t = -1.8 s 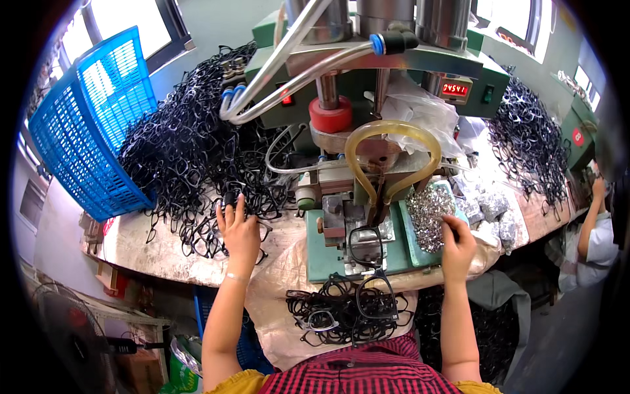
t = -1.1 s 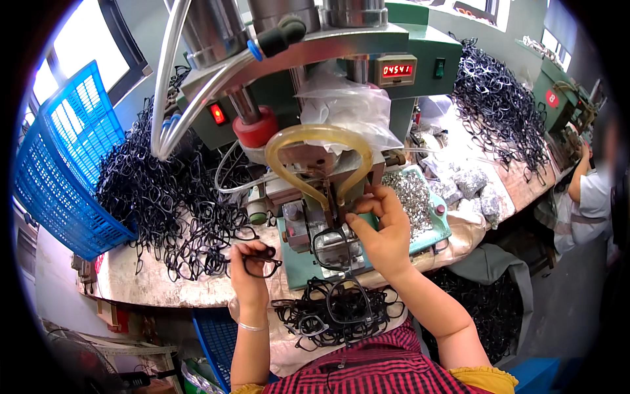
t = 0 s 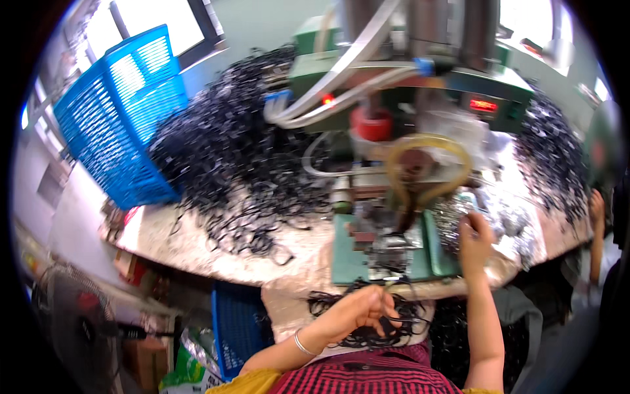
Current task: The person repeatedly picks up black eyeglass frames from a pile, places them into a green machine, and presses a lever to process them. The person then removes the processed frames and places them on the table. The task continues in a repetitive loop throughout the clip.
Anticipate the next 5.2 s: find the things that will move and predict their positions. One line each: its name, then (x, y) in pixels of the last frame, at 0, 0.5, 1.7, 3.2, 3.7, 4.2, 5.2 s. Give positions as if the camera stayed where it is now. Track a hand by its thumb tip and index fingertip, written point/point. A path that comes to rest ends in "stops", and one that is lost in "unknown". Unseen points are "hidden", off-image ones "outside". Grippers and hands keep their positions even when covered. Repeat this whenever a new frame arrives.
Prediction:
black eyeglass frame: hidden hidden (336, 247) (397, 277) (397, 277) hidden hidden
black eyeglass frame: hidden hidden hidden (268, 218) (287, 228) (386, 269) (397, 276)
left hand: (372, 292)/(386, 302) (247, 213)/(244, 210) (348, 251)/(354, 253) (283, 225)/(282, 223) (281, 226)/(285, 221) (389, 289)/(397, 279) (249, 241)/(254, 235)
right hand: (464, 221)/(467, 217) (453, 214)/(453, 209) (413, 245)/(417, 217) (481, 258)/(483, 252) (407, 229)/(422, 204) (440, 232)/(447, 213) (451, 212)/(451, 206)

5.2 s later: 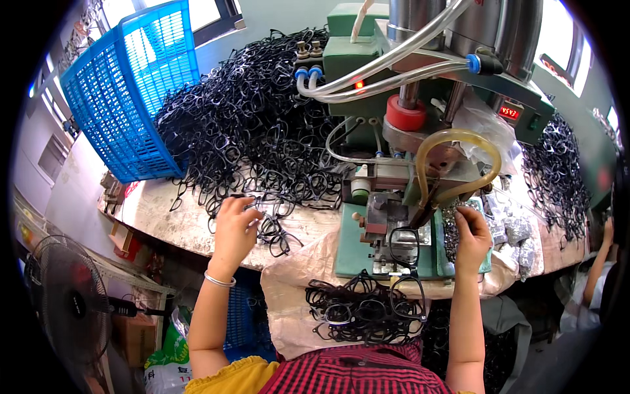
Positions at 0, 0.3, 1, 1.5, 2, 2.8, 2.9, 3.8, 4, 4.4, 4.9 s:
bunch of black eyeglass frames: (364, 310) (364, 310) (364, 310) (364, 310) (364, 310) (364, 310) (364, 310) (364, 310) (364, 310) (357, 315) (437, 346)
black eyeglass frame: hidden (246, 215) (292, 206) (402, 253) (406, 273) (406, 273) (406, 273) hidden hidden hidden hidden
black eyeglass frame: hidden hidden hidden hidden hidden (259, 152) (257, 158) (401, 261) (405, 275) (354, 309) (354, 309)
left hand: (252, 224)/(258, 217) (252, 236)/(257, 223) (280, 201)/(287, 196) (402, 283)/(419, 275) (261, 233)/(259, 225) (248, 160)/(254, 150) (248, 160)/(257, 153) (397, 284)/(410, 275) (397, 285)/(412, 276) (319, 315)/(309, 284) (455, 359)/(468, 321)
right hand: (458, 215)/(459, 209) (485, 266)/(487, 262) (415, 224)/(432, 199) (458, 241)/(461, 236) (483, 236)/(483, 230) (461, 263)/(465, 256) (451, 255)/(455, 247) (454, 236)/(462, 227) (458, 238)/(461, 233) (475, 236)/(475, 231) (461, 227)/(462, 221)

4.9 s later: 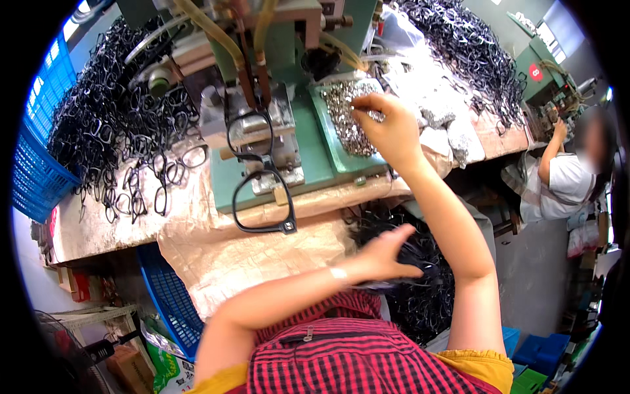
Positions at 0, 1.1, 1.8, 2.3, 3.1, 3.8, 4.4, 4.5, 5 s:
black eyeglass frame: hidden (150, 184) (285, 192) (296, 234) stops
black eyeglass frame: (185, 164) (185, 164) (185, 164) (185, 164) (187, 178) (265, 172) stops
black eyeglass frame: hidden hidden hidden hidden hidden (158, 158) (158, 158) (158, 158) (175, 184)
left hand: (411, 275)/(411, 227) (146, 166)/(148, 163) (265, 158)/(292, 177) (154, 178)/(150, 172) (169, 161)/(178, 167) (275, 157)/(285, 177) (162, 213)/(165, 210) (132, 178)/(134, 181) (169, 169)/(172, 172)
right hand: (356, 113)/(355, 106) (268, 122)/(290, 79) (339, 118)/(339, 109) (367, 109)/(366, 104) (283, 115)/(293, 93) (355, 129)/(358, 117) (379, 124)/(380, 123) (375, 117)/(376, 115) (400, 146)/(400, 140)

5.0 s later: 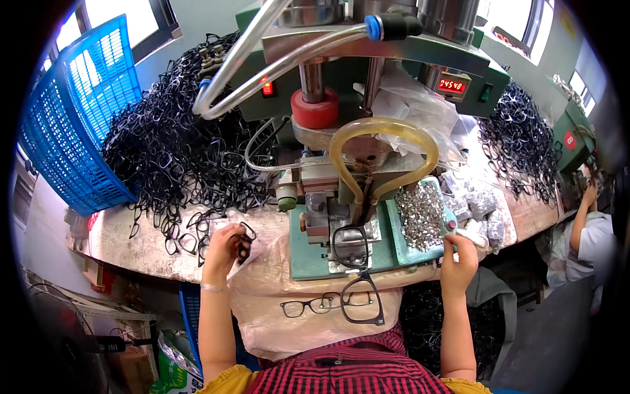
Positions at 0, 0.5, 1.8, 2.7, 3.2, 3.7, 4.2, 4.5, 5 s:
black eyeglass frame: (242, 241) (250, 238) (353, 277) (353, 277) (353, 277) hidden hidden hidden hidden
black eyeglass frame: hidden hidden hidden (227, 227) (248, 201) (351, 276) stops
left hand: (239, 227)/(241, 231) (237, 226)/(239, 226) (171, 228)/(159, 223) (233, 220)/(233, 222) (255, 213)/(257, 204) (351, 282)/(359, 277) (216, 274)/(207, 264) (236, 222)/(235, 217) (224, 218)/(225, 223)
right hand: (446, 238)/(446, 233) (366, 215)/(377, 195) (420, 203)/(421, 197) (391, 227)/(399, 204) (359, 224)/(380, 186) (414, 217)/(418, 211) (438, 217)/(438, 215) (417, 192)/(417, 189) (407, 238)/(407, 230)

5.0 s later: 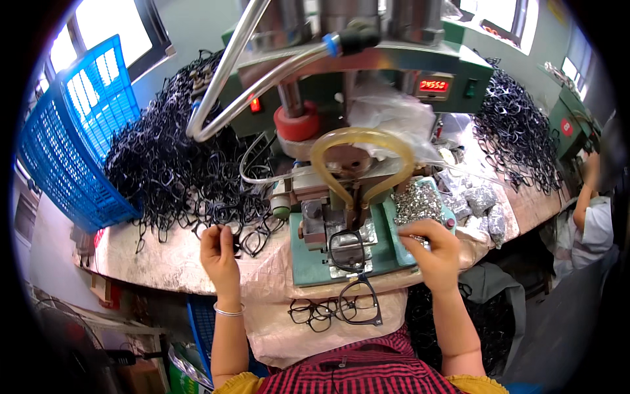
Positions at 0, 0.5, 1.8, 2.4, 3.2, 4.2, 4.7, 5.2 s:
black eyeglass frame: (226, 239) (240, 228) (358, 274) (358, 274) hidden hidden hidden hidden
black eyeglass frame: hidden hidden hidden (220, 245) (334, 273) (352, 277) stops
left hand: (227, 230)/(229, 235) (231, 231)/(236, 223) (210, 236)/(207, 229) (223, 246)/(224, 246) (337, 293)/(344, 281) (196, 230)/(197, 218) (226, 238)/(229, 224) (242, 232)/(252, 236)
right hand: (404, 239)/(404, 231) (356, 223)/(367, 195) (415, 199)/(415, 192) (415, 239)/(414, 231) (376, 233)/(378, 209) (416, 200)/(417, 194) (436, 244)/(438, 238) (359, 222)/(372, 200)

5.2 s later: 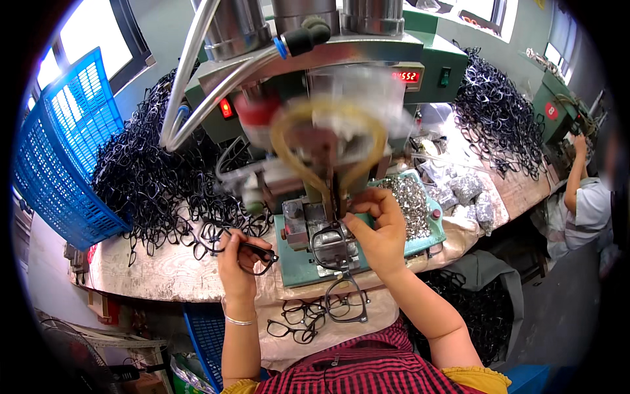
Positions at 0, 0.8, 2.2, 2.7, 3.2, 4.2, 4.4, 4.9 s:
black eyeglass frame: (244, 252) (210, 248) (344, 273) (313, 307) (313, 307) hidden hidden hidden
black eyeglass frame: hidden hidden hidden hidden hidden (195, 238) (203, 244) (338, 271)
left hand: (230, 236)/(239, 239) (209, 213)/(223, 206) (346, 259)/(353, 271) (339, 306)/(359, 327) (414, 379)/(471, 361) (183, 234)/(188, 227) (188, 247)/(199, 239) (336, 281)/(354, 270)
right hand: (345, 219)/(357, 197) (416, 210)/(417, 208) (422, 202)/(423, 199) (417, 202)/(414, 192) (423, 187)/(422, 177) (335, 227)/(354, 185) (348, 245)/(351, 207) (382, 201)/(385, 198)

